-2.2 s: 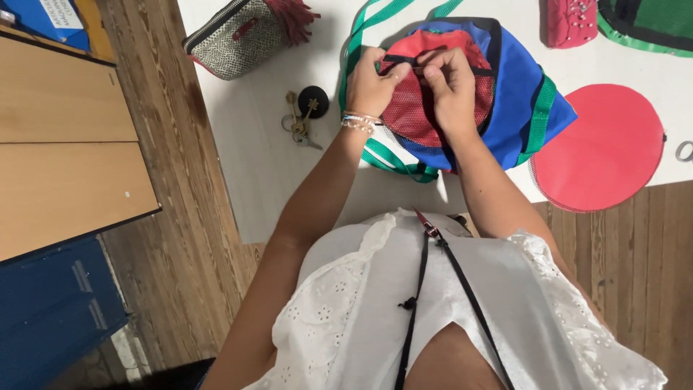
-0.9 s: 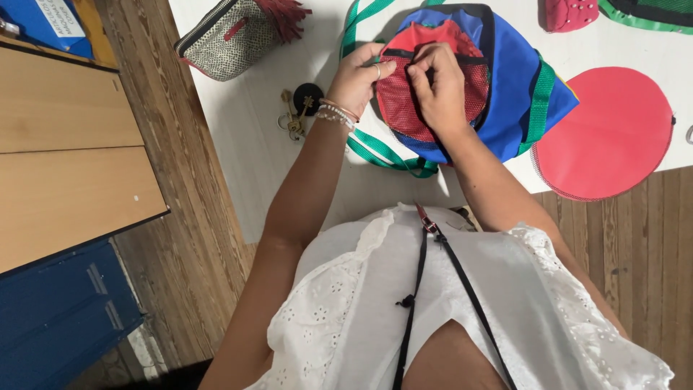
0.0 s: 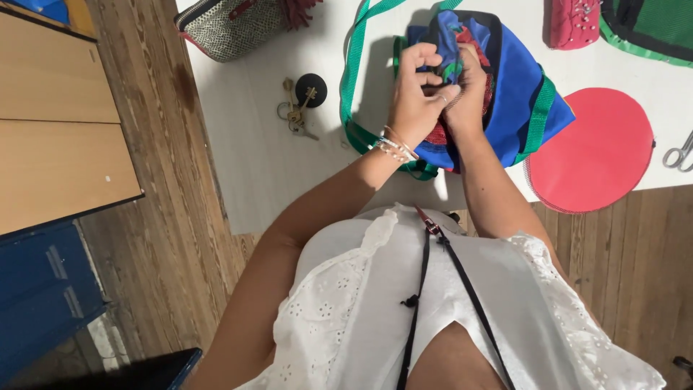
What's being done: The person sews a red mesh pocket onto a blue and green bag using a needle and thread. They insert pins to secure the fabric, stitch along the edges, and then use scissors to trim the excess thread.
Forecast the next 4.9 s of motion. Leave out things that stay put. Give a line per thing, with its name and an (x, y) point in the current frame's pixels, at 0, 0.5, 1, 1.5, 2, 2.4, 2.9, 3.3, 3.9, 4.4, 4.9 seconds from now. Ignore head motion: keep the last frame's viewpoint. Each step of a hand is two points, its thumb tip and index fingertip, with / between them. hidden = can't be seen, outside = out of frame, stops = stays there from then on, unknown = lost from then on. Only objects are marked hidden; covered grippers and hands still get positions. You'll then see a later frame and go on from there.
left hand: (457, 89)/(434, 52) (407, 62)/(412, 48) (401, 57)/(401, 45) (412, 61)/(398, 57) (409, 60)/(402, 55) (426, 67)/(422, 57) (422, 60)/(414, 61) (418, 62)/(416, 58) (417, 66)/(418, 59) (414, 67)/(421, 59) (409, 71)/(418, 57)
right hand: (441, 69)/(438, 68) (427, 67)/(435, 71) (426, 67)/(434, 73) (428, 66)/(431, 71) (435, 66)/(438, 75) (459, 66)/(455, 76) (464, 73)/(460, 81) (453, 71)/(448, 79) (437, 70)/(441, 79) (438, 64)/(438, 72) (432, 65)/(439, 72)

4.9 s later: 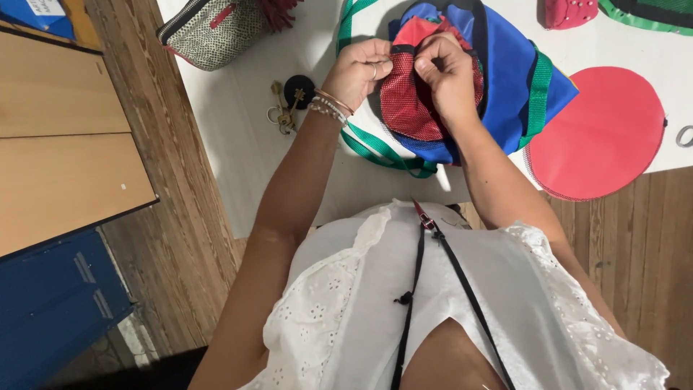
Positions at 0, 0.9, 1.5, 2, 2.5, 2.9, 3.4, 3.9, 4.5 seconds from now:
left hand: (393, 66)/(401, 50) (398, 62)/(401, 61) (391, 61)/(393, 54) (390, 64)/(392, 56) (393, 62)/(394, 59) (393, 63)/(396, 59) (389, 67)/(391, 60) (392, 64)/(390, 71) (400, 67)/(403, 66)
right hand: (414, 58)/(420, 66) (412, 60)/(417, 69) (411, 64)/(416, 76) (407, 67)/(416, 74) (407, 68)/(418, 77) stops

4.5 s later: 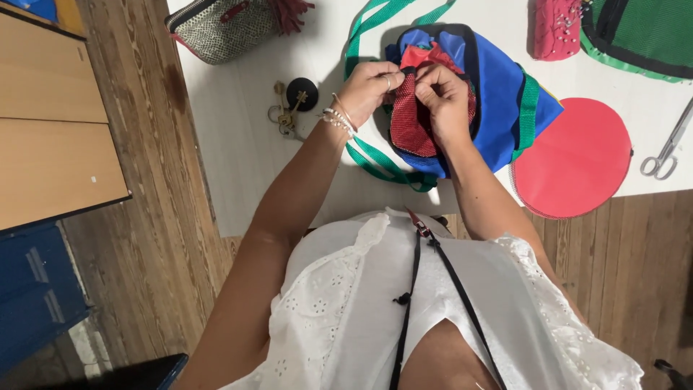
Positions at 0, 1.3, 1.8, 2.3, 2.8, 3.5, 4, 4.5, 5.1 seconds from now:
blue bag with red mesh pocket and green straps: (462, 101) (452, 134) (463, 157) (469, 147) (450, 144) (454, 141) (461, 141) (477, 146) (472, 143)
left hand: (405, 78)/(408, 78) (424, 100)/(433, 56) (455, 81)/(479, 38) (446, 103)/(434, 99) (400, 91)/(389, 81) (420, 166)/(421, 108) (421, 81)/(405, 55) (454, 103)/(462, 100) (439, 111)/(459, 105)
right hand: (411, 83)/(421, 92) (434, 105)/(453, 50) (463, 81)/(481, 62) (506, 62)/(516, 45) (425, 139)/(434, 78) (539, 82)/(500, 35) (538, 121)/(553, 120) (530, 138)/(535, 152) (551, 108)/(536, 116)

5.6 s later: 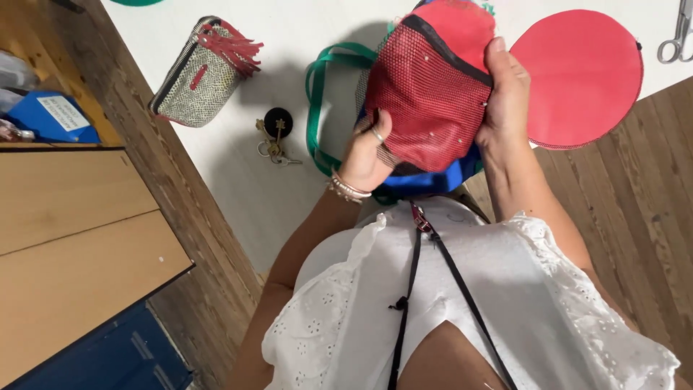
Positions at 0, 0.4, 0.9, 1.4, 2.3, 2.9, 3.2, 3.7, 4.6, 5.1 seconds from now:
blue bag with red mesh pocket and green straps: (428, 103) (434, 101) (419, 105) (434, 101) (420, 107) (414, 93) (405, 93) (386, 104) (394, 105) (394, 104)
sewing pin: hidden hidden hidden hidden hidden hidden hidden (387, 80) (360, 112) (365, 107)
left hand: (387, 112)/(403, 91) (399, 135)/(404, 82) (388, 111)/(392, 111) (379, 111)/(391, 97) (354, 103)/(377, 81) (339, 86)/(363, 62) (342, 79)/(363, 70) (337, 97)/(327, 91) (347, 107)/(347, 110) (346, 109)/(342, 100)
right hand: (499, 39)/(473, 51) (497, 51)/(487, 56) (465, 59)/(469, 69) outside/(466, 15) outside/(440, 4) outside outside (397, 66)/(400, 69) (372, 104)/(370, 103) (369, 101)/(370, 103)

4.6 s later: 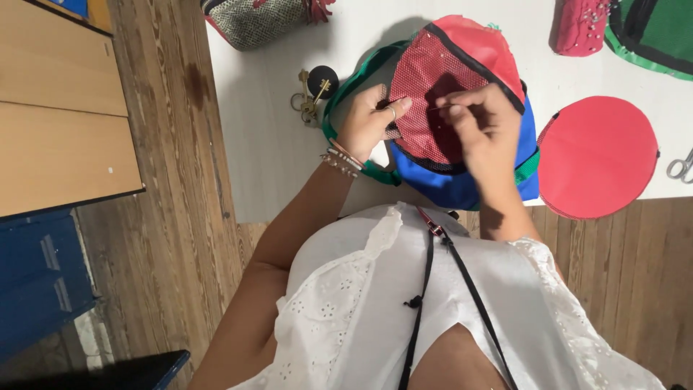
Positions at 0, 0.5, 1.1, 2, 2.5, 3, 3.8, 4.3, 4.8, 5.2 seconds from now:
blue bag with red mesh pocket and green straps: (460, 115) (465, 114) (466, 116) (463, 118) (470, 119) (468, 119) (450, 126) (443, 126) (444, 132) (453, 128)
left hand: (416, 97)/(411, 100) (417, 98)/(417, 88) (419, 108)/(421, 97) (426, 110)/(427, 103) (427, 105)/(429, 98) (432, 114)/(439, 98) (400, 113)/(402, 98) (375, 100)/(365, 100) (374, 87)/(359, 99) (379, 88)/(375, 92)
right hand: (453, 105)/(452, 103) (452, 100)/(451, 103) (451, 107)/(452, 119) (445, 108)/(449, 119) (458, 102)/(456, 111) (458, 104)/(461, 111) (408, 152)/(430, 107) (389, 151)/(385, 136) (615, 34)/(609, 21) (596, 35)/(584, 23)

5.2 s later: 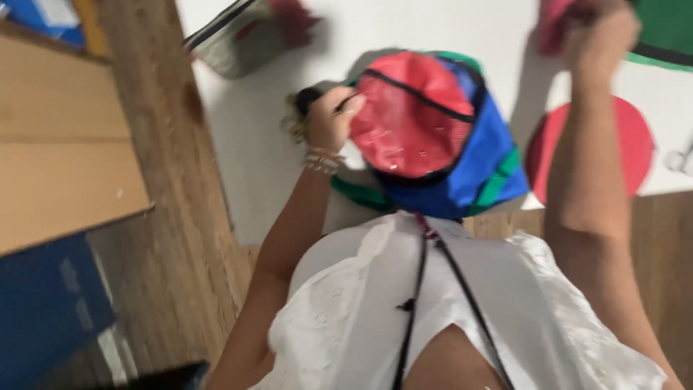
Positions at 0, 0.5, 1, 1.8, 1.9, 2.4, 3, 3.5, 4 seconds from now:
blue bag with red mesh pocket and green straps: (435, 132) (431, 129) (437, 133) (459, 128) (460, 128) (452, 128) (458, 127) stops
sewing pin: hidden hidden (402, 118) (423, 113) (425, 107) (493, 60) (418, 108) (418, 111) hidden
left hand: (359, 98)/(356, 102) (363, 92)/(366, 89) (373, 100)/(365, 90) (392, 119)/(402, 101) (405, 127)/(406, 92) (398, 126)/(399, 88) (400, 129)/(400, 89) (401, 132)/(403, 95) (393, 123)/(388, 88)
right hand: (576, 25)/(563, 13) outside (421, 114)/(417, 113) (440, 111)/(437, 112) (443, 104)/(441, 105) (494, 68)/(488, 72) (429, 100)/(428, 106) (424, 105)/(427, 113) (419, 108)/(424, 114)

